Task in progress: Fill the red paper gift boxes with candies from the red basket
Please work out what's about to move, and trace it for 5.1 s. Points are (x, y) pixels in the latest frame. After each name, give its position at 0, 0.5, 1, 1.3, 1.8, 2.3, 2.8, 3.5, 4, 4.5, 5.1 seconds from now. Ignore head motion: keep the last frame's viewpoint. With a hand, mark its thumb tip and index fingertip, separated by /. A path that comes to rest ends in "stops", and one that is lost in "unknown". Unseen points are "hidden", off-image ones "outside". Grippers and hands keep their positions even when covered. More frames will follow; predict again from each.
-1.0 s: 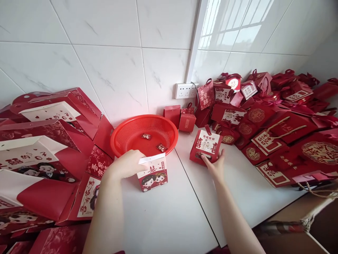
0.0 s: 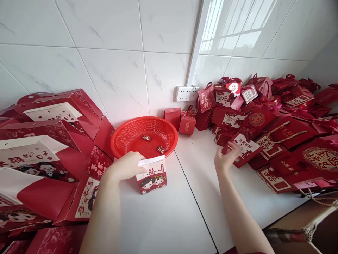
red and white cartoon couple gift box: (152, 175) (151, 177) (151, 176) (151, 176) (152, 176) (152, 177) (153, 178) (153, 158) (136, 163) (138, 162) (144, 162)
small red gable box with handle: (187, 124) (185, 123) (190, 156) (189, 156) (193, 130) stops
left hand: (146, 171)/(139, 170) (143, 170)/(136, 170) (144, 170)/(138, 171) (144, 170)/(138, 171) (145, 170)/(139, 171) (151, 163)/(137, 173) (152, 162)/(139, 176) (138, 142)/(144, 141) (125, 136)/(130, 136) (127, 136)/(131, 130) (136, 139)/(138, 144)
right hand: (216, 145)/(226, 137) (186, 124)/(189, 122) (187, 138)/(190, 137) (188, 140)/(189, 136) (201, 129)/(205, 124) (162, 153)/(158, 156) (162, 162)/(156, 160) (158, 137)/(158, 136) (155, 142)/(147, 138) (149, 145)/(146, 143) (150, 141)/(150, 145)

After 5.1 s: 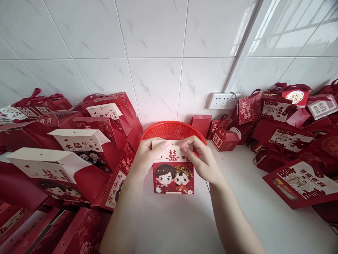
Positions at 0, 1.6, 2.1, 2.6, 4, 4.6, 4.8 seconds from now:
red and white cartoon couple gift box: (173, 168) (54, 225) (6, 230) (26, 224) stops
plain red gift box with oval window: (201, 125) (201, 125) (201, 125) (201, 125) (216, 124) (197, 209) (207, 200)
right hand: (184, 147)/(182, 151) (64, 217)/(89, 233) outside/(28, 226) (163, 155)/(161, 151) (230, 119)/(221, 117) (226, 198)/(224, 207) (227, 194)/(226, 207)

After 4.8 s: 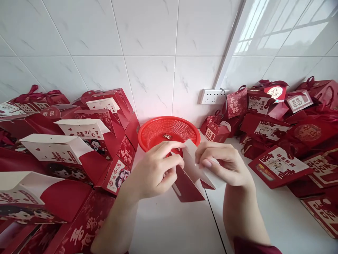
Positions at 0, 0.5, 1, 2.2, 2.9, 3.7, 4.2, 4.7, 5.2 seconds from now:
plain red gift box with oval window: (193, 175) (197, 166) (196, 166) (174, 180) (176, 177) (172, 171) stops
left hand: (171, 165)/(181, 168) (165, 169)/(182, 174) (168, 167)/(180, 171) (163, 178)/(165, 179) (164, 169)/(158, 173) (162, 164)/(158, 172) (149, 169)/(162, 166) (152, 170)/(164, 170) (150, 168)/(164, 165)
right hand: (203, 162)/(203, 172) (213, 153)/(210, 165) (218, 161)/(211, 166) (181, 173)/(181, 177) (189, 166)/(191, 170) (178, 158)/(183, 161) (188, 166)/(178, 166) (195, 169)/(182, 165) (190, 170)/(180, 166)

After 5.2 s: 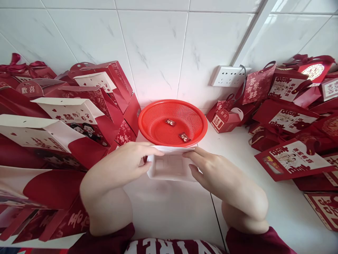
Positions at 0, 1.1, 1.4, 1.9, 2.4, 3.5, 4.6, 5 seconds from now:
plain red gift box with oval window: (172, 164) (168, 156) (168, 157) (168, 156) (171, 156) (167, 160) (172, 161) (171, 161)
left hand: (150, 160)/(166, 157) (158, 153)/(164, 152) (157, 151)/(150, 160) (160, 152)/(163, 147) (161, 160)/(167, 142) (168, 144)/(170, 144) (168, 143)/(165, 149) (166, 140)/(166, 147)
right hand: (195, 163)/(183, 157) (175, 152)/(179, 157) (173, 149)/(185, 159) (181, 147)/(179, 152) (187, 158)/(180, 146) (181, 142)/(177, 147) (182, 144)/(181, 149) (182, 141)/(184, 146)

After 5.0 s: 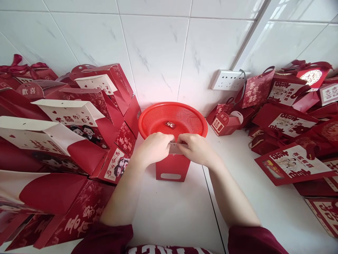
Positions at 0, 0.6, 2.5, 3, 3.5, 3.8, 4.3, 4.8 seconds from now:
plain red gift box with oval window: (172, 165) (171, 167) (166, 167) (167, 164) stops
dark red wrapped candy: (171, 125) (171, 125) hidden (178, 126) (176, 132) (175, 131) (175, 123) (167, 129)
left hand: (166, 143)/(167, 150) (171, 145)/(168, 152) (164, 145)/(163, 144) (168, 127)/(169, 123) (167, 128)/(169, 132) (165, 127)/(166, 131) (172, 123)/(174, 117) (166, 114)/(179, 120)

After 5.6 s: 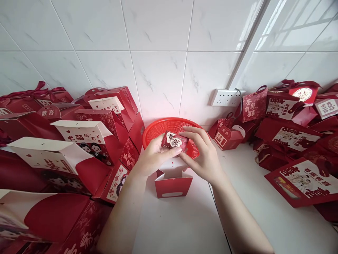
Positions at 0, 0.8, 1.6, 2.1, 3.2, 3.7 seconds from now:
plain red gift box with oval window: (173, 181) (173, 181) (181, 180) (176, 180) stops
dark red wrapped candy: (174, 141) (177, 154) (211, 206) (217, 193) hidden hidden
left hand: (183, 147)/(182, 140) (184, 162)/(182, 159) (204, 215)/(200, 196) (170, 163)/(168, 167) (170, 181)/(174, 173) (171, 180)/(174, 172)
right hand: (179, 150)/(179, 134) (196, 145)/(194, 151) (214, 204)/(219, 210) (227, 192)/(229, 198) (192, 142)/(188, 143) (184, 144)/(185, 141)

